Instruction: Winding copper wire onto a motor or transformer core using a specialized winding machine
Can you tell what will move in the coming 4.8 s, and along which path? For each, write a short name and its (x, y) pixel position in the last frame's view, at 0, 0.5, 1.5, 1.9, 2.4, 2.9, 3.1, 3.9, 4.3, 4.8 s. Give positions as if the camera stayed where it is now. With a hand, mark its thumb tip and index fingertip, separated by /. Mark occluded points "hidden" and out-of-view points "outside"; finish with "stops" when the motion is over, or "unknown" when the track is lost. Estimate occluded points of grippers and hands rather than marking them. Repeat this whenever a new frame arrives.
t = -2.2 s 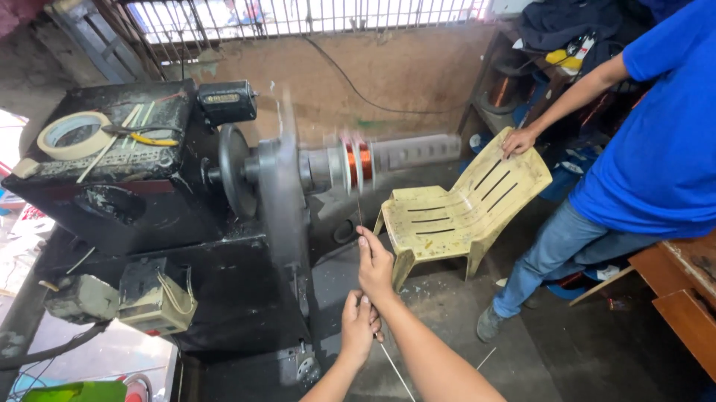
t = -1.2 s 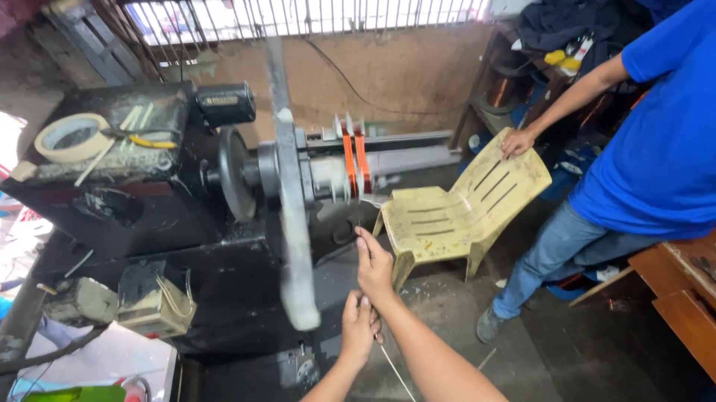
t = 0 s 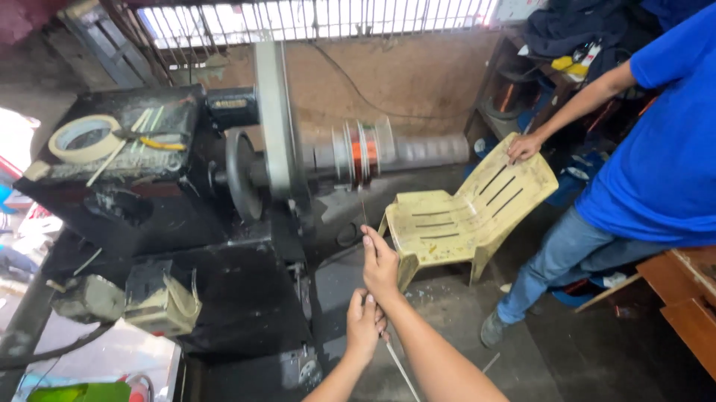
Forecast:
left hand: (372, 294)/(375, 302) (371, 293)/(376, 301) (371, 294)/(376, 303) (373, 291)/(377, 301) (372, 292)/(378, 298) (372, 290)/(377, 299) (373, 292)/(378, 301) (372, 288)/(376, 296) (372, 284)/(378, 293) (337, 229)/(340, 231)
right hand: (368, 238)/(364, 227) (367, 238)/(363, 226) (369, 239)/(364, 228) (369, 237)/(365, 225) (369, 237)/(365, 225) (368, 237)/(364, 225) (370, 237)/(366, 227) (369, 234)/(364, 225) (369, 231)/(364, 222) (368, 221)/(361, 211)

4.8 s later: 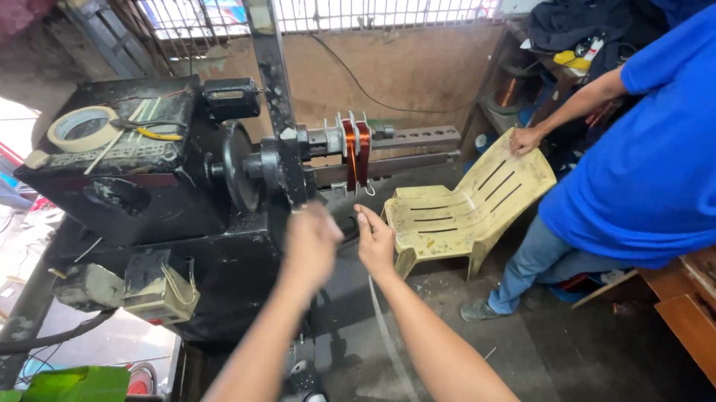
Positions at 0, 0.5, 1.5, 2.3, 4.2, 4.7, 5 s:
copper wire strand: (364, 234) (363, 250) (361, 268) (360, 202) (370, 224) (368, 252) (362, 232)
left hand: (330, 222)/(333, 225) (274, 120)/(261, 81) (356, 194)/(367, 194) (287, 82)/(254, 69) (384, 266)/(390, 273) (375, 337)/(376, 329) (324, 285)/(326, 271)
right hand: (361, 215)/(355, 205) (361, 242)/(355, 234) (367, 333)/(359, 325) (360, 184)/(352, 177) (434, 365)/(422, 360) (359, 195)/(347, 191) (362, 224)/(354, 216)

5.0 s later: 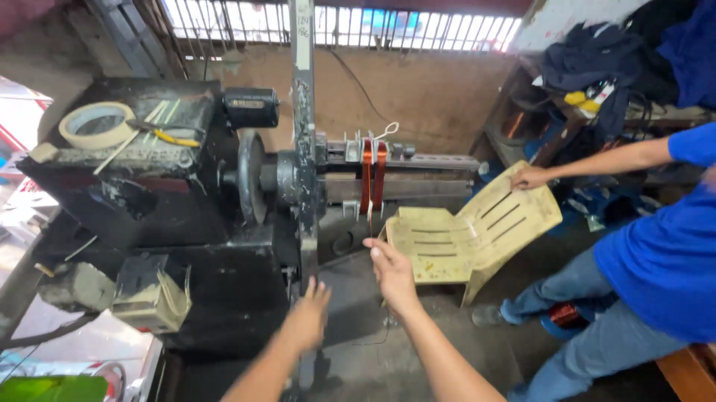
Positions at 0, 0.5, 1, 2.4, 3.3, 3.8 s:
copper wire strand: (374, 255) (367, 282) (373, 282) (374, 291) (375, 291) (374, 297)
left hand: (327, 305)/(330, 290) (310, 275)/(328, 275) (371, 319)/(378, 325) (374, 333)/(379, 335) (312, 373)/(308, 351) (371, 353)/(368, 369)
right hand: (375, 247)/(367, 237) (367, 320)/(359, 317) (378, 353)/(370, 361) (401, 373)/(400, 371) (387, 359)/(381, 354) (383, 356)/(375, 362)

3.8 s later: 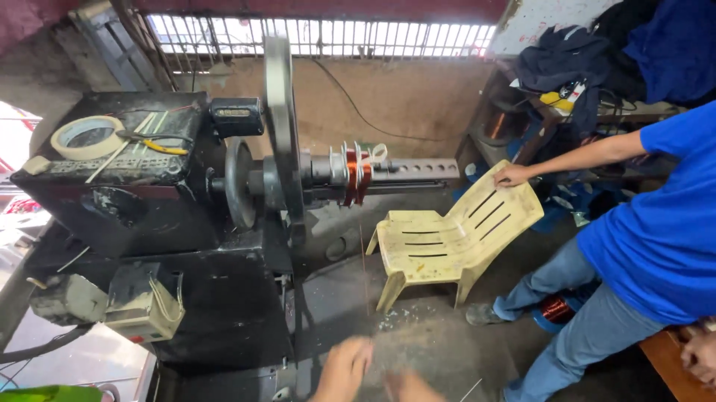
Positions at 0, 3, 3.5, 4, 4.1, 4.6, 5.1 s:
copper wire strand: (367, 296) (346, 312) (344, 294) stops
left hand: (366, 350)/(363, 366) (358, 382)/(362, 372) (351, 363)/(357, 373) (353, 368)/(357, 376) (351, 363)/(360, 369) (354, 361)/(355, 374) (353, 368)/(358, 380)
right hand: (379, 354)/(371, 361) (348, 338)/(340, 327) (345, 319)/(337, 307) (347, 324)/(340, 309) (346, 319)/(339, 305) (347, 315)/(341, 302) (345, 322)/(340, 308)

